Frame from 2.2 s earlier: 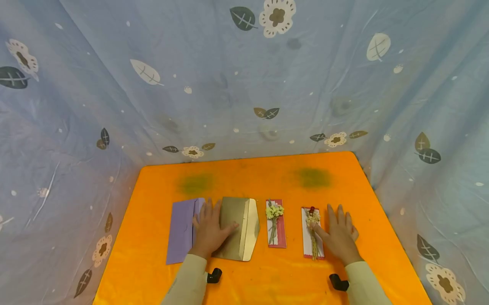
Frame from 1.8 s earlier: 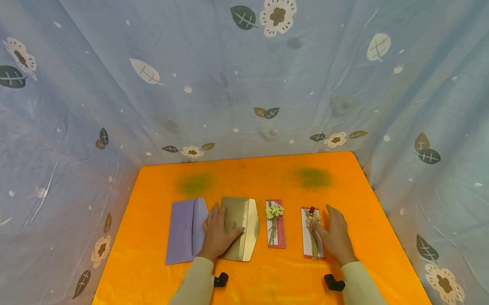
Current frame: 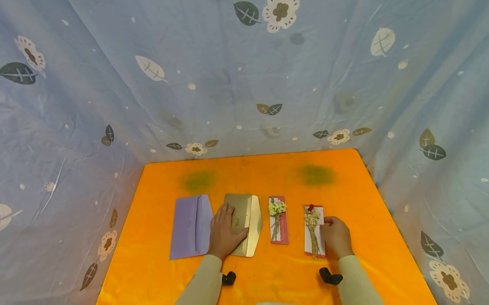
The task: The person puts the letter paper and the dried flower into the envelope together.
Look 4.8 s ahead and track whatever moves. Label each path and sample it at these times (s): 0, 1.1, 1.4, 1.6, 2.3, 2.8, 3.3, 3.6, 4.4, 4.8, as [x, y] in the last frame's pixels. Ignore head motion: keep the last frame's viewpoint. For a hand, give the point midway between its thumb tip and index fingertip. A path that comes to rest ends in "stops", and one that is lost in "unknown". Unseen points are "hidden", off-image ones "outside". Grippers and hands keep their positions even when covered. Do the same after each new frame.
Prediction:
white letter paper with red border: [315, 230] [332, 222] [328, 218] [323, 219] [298, 225] [291, 227] [278, 229] [274, 225] [266, 220] [257, 224]
right hand: [325, 224] [344, 215] [341, 212] [336, 212] [311, 219] [302, 221] [289, 223] [286, 220] [278, 217] [270, 221]

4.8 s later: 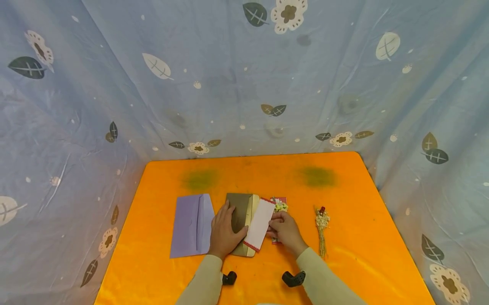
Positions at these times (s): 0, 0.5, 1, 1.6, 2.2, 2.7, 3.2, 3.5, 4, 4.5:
white letter paper with red border: [259, 225] [255, 230] [253, 229] [248, 229] [245, 237] [244, 241] [243, 243] [243, 243] hidden hidden
right hand: [271, 221] [264, 226] [261, 227] [255, 229] [250, 230] [248, 229] [250, 227] [250, 227] [252, 228] [257, 226]

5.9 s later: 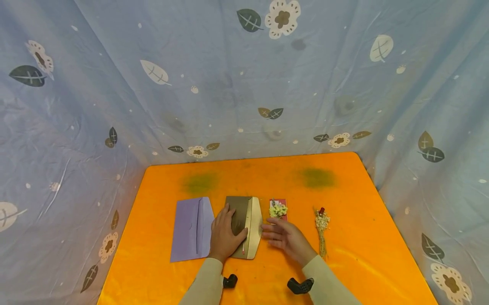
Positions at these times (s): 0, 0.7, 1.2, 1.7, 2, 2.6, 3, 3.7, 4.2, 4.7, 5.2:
dried flower bouquet with red rose: [322, 229] [322, 229] [322, 229] [324, 220] [328, 218] [337, 231] [338, 231] [340, 231] [336, 230] [328, 232] [327, 231]
right hand: [272, 220] [289, 218] [303, 221] [314, 221] [322, 219] [347, 218] [353, 220] [349, 219] [347, 219] [340, 219] [339, 218]

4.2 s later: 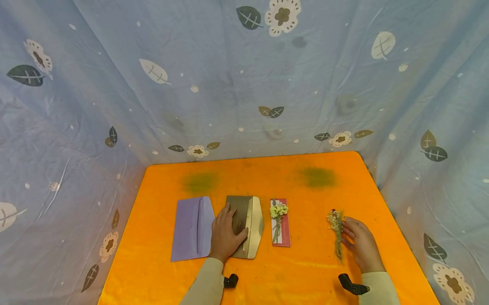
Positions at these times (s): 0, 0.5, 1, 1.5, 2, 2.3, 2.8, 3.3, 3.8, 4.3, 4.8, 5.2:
dried flower bouquet with red rose: [337, 230] [329, 232] [328, 231] [322, 231] [320, 231] [319, 231] [317, 229] [313, 228] [308, 225] [300, 222] [290, 221] [282, 217]
right hand: [348, 218] [341, 219] [340, 218] [337, 221] [326, 225] [324, 227] [321, 225] [320, 223] [315, 221] [308, 220] [297, 221] [290, 217]

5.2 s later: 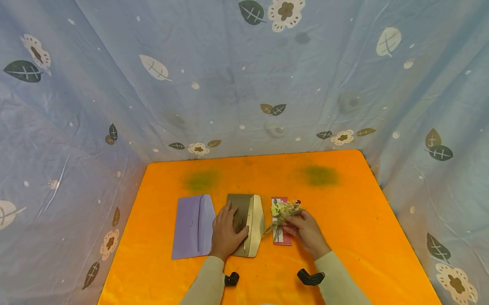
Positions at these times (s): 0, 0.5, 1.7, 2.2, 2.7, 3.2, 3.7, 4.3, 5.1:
dried flower bouquet with red rose: [283, 216] [275, 216] [268, 211] [267, 212] [266, 211] [265, 212] [268, 211] [266, 211] [262, 212]
right hand: [291, 216] [284, 214] [270, 212] [270, 213] [270, 212] [267, 213] [272, 212] [270, 211] [267, 213]

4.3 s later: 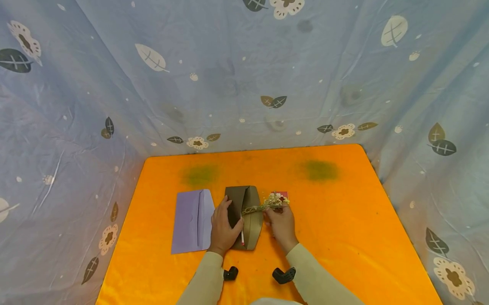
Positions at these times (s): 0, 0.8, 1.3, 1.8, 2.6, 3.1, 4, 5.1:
dried flower bouquet with red rose: [267, 206] [262, 208] [259, 210] [258, 210] [258, 207] [259, 207] [264, 200] [254, 204]
right hand: [270, 206] [267, 208] [264, 211] [263, 213] [260, 209] [263, 207] [273, 199] [257, 207]

